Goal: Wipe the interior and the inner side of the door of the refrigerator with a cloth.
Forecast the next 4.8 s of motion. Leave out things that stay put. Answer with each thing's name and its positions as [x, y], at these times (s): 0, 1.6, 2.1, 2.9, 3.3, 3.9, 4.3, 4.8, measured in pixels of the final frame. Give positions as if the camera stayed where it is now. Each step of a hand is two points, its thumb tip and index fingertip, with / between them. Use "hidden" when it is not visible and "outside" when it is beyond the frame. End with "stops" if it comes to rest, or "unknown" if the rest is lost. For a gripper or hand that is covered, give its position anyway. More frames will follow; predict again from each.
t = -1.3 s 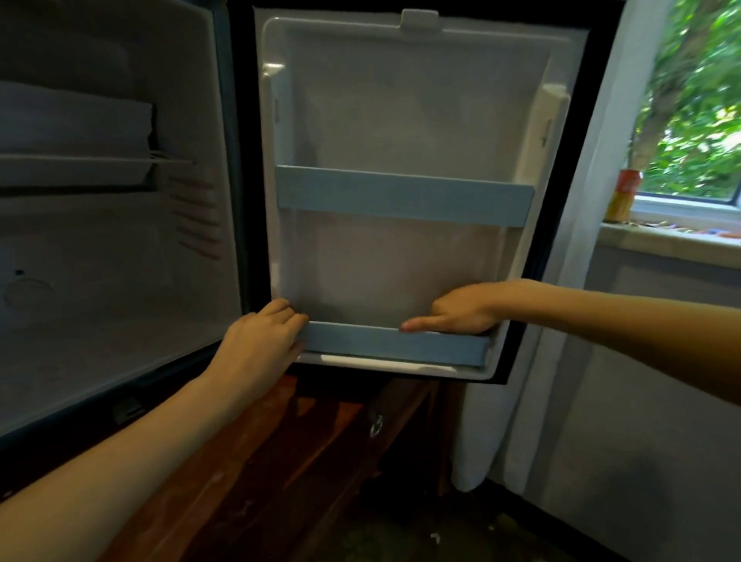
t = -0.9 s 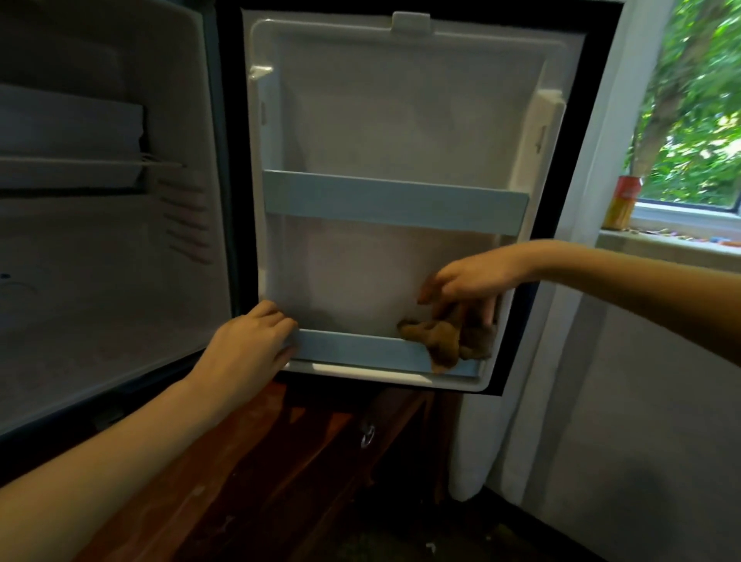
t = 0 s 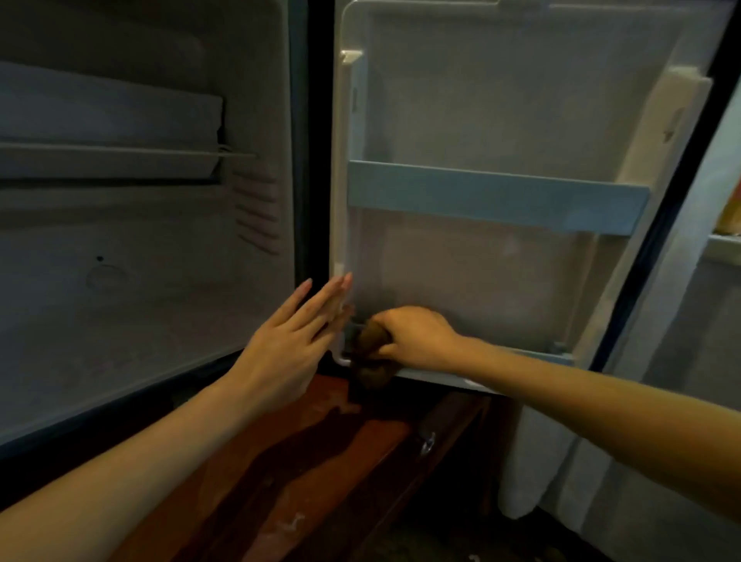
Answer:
brown cloth: [373, 353] [500, 308] [470, 302] [433, 294] [427, 304] [387, 247] [399, 253] [429, 303]
refrigerator door with blue shelves: [500, 199] [489, 199] [483, 196] [473, 192] [490, 196] stops
left hand: [312, 345]/[346, 299] [367, 364]/[377, 307] unknown
right hand: [371, 349]/[370, 342] [504, 280]/[495, 259] unknown

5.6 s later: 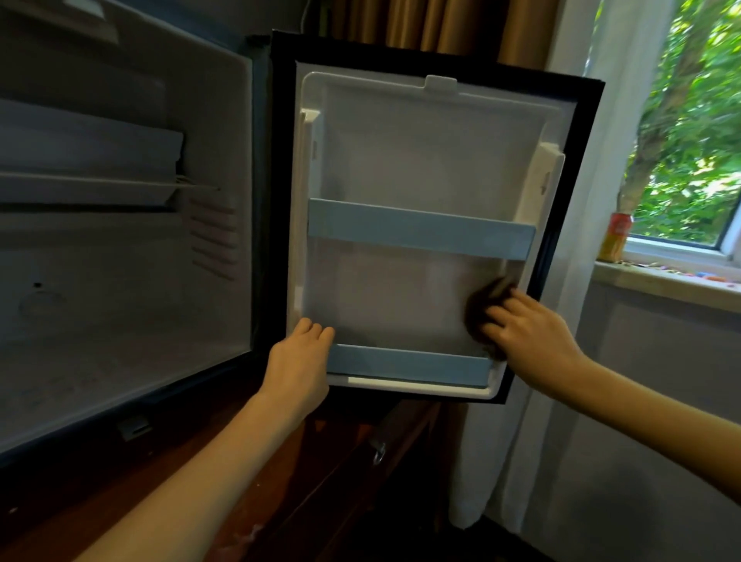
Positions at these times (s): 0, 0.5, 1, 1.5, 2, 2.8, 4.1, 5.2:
brown cloth: [485, 313] [446, 367] [392, 367] [417, 221] [339, 220] [340, 238] [495, 245] [477, 264]
refrigerator door with blue shelves: [419, 229] [415, 234] [416, 239] [424, 252] [431, 247] [434, 250] [421, 237] [417, 239]
left hand: [320, 359]/[332, 325] [322, 368]/[332, 327] [307, 398]/[319, 342] [297, 268]/[304, 190] [309, 269]/[282, 190] [313, 266]/[296, 212] [306, 260]/[327, 166] [320, 257]/[346, 208]
right hand: [513, 355]/[494, 339] [438, 351]/[419, 357] [376, 344]/[367, 352] [448, 191]/[433, 218] [303, 234]/[336, 214] [282, 225]/[313, 185] [453, 255]/[459, 217] [426, 260]/[443, 232]

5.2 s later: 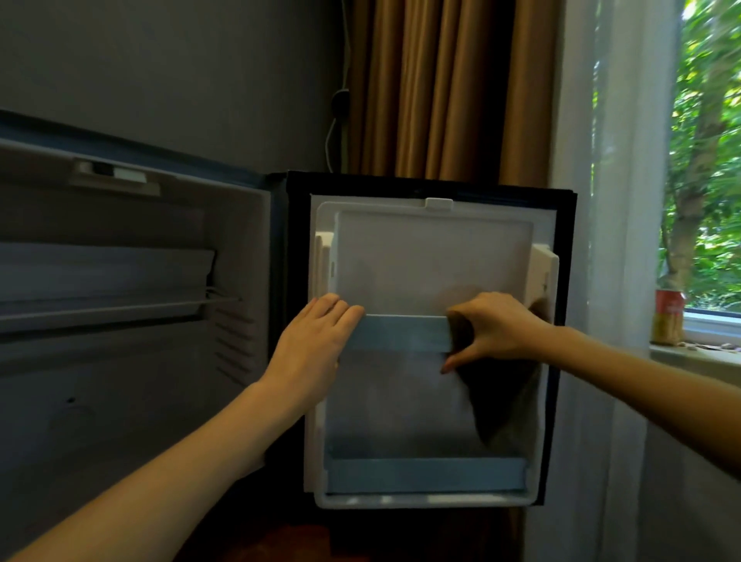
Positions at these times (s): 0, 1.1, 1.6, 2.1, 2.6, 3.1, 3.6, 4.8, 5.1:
brown cloth: [500, 373] [373, 368] [382, 389] [393, 416] [497, 404] [385, 445] [356, 218] [432, 319] [462, 330]
refrigerator door with blue shelves: [431, 345] [425, 337] [426, 335] [438, 343] [438, 344] [435, 345] [438, 352] [443, 358] [434, 363]
left hand: [330, 368]/[355, 318] [344, 350]/[359, 309] [343, 341]/[369, 301] [319, 334]/[366, 301] [320, 339]/[361, 300] [316, 346]/[361, 295] [322, 343]/[347, 289] [293, 357]/[317, 324] [302, 349]/[316, 324]
right hand: [442, 369]/[459, 336] [439, 336]/[413, 323] unknown

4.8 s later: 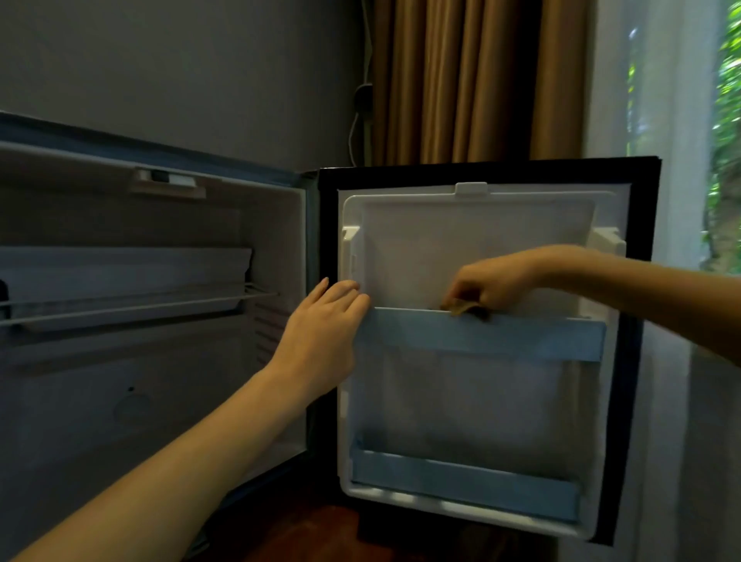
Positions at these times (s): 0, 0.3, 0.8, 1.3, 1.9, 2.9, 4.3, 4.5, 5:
brown cloth: [468, 308] [500, 319] [469, 328] [398, 292] [377, 293] [495, 248] [533, 292] [496, 292] [394, 292]
refrigerator door with blue shelves: [480, 345] [473, 350] [479, 357] [478, 344] [477, 340] [472, 340] [464, 332] [466, 333] [459, 326]
left hand: [335, 346]/[357, 315] [346, 339]/[356, 315] [329, 342]/[344, 314] [368, 355]/[373, 310] [372, 366]/[381, 315] [367, 354]/[388, 330] [400, 308]/[408, 294] [394, 338]/[402, 318] [410, 366]/[409, 322]
right hand: [476, 311]/[462, 326] [483, 315]/[499, 333] [436, 314]/[464, 340] [430, 311]/[392, 309] [418, 317]/[393, 313] [561, 260]/[508, 258] [550, 305]/[531, 293] [529, 296]/[540, 310] [408, 295]/[411, 303]

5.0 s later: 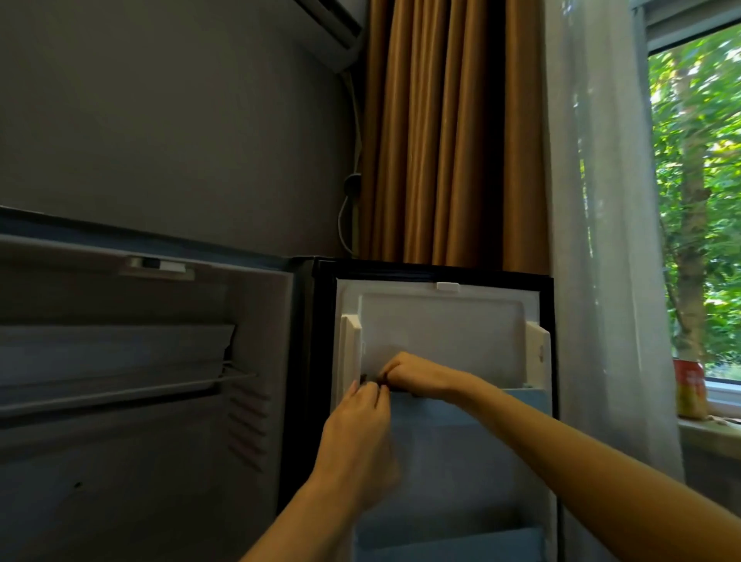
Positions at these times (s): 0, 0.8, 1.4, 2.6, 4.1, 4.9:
brown cloth: [376, 380] [421, 291] [393, 288] [429, 301] [558, 380] [583, 470]
refrigerator door with blue shelves: [442, 419] [449, 428] [457, 436] [451, 427] [449, 440] [448, 451]
left hand: [391, 466]/[391, 414] [374, 479]/[383, 436] [377, 426]/[381, 375] [386, 419]/[387, 385] [498, 429]/[494, 394] [487, 436]/[488, 410]
right hand: [390, 383]/[393, 393] [445, 305]/[432, 283] [417, 309]/[395, 284] [454, 300]/[444, 278] [569, 366]/[586, 353] [578, 448]/[560, 422]

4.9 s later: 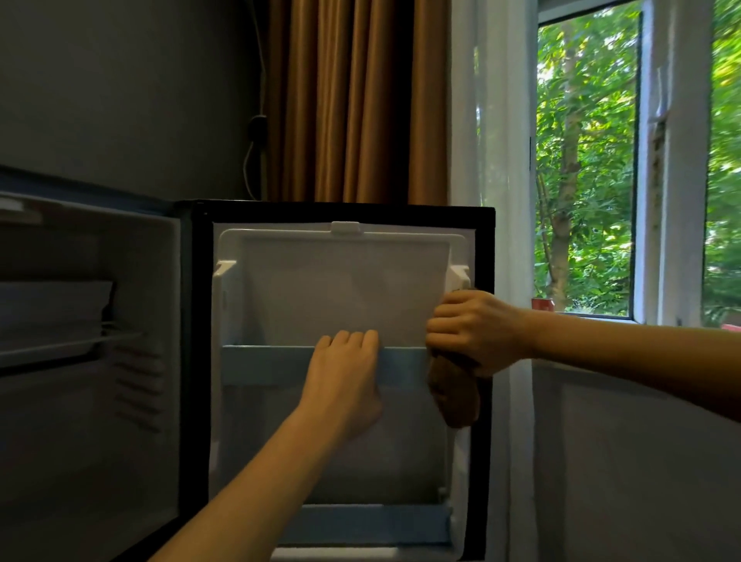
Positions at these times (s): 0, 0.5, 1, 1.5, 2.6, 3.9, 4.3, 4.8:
brown cloth: [453, 385] [512, 225] [478, 307] [473, 305] [377, 267] [251, 254] [235, 264] [280, 249]
refrigerator door with blue shelves: [343, 382] [339, 386] [336, 385] [338, 381] [344, 372] [349, 370] [361, 375] [359, 378]
left hand: [377, 365]/[379, 343] [357, 403]/[359, 371] [353, 405]/[356, 376] [364, 405]/[365, 372] [388, 365]/[386, 326] [312, 380]/[306, 322] [302, 386]/[299, 325] [296, 394]/[285, 330]
right hand: [451, 367]/[439, 349] [469, 219]/[465, 218] [466, 300]/[472, 251] [463, 299]/[469, 255] [374, 280]/[371, 233] [267, 239]/[248, 228] [238, 245]/[206, 248] [294, 226]/[270, 215]

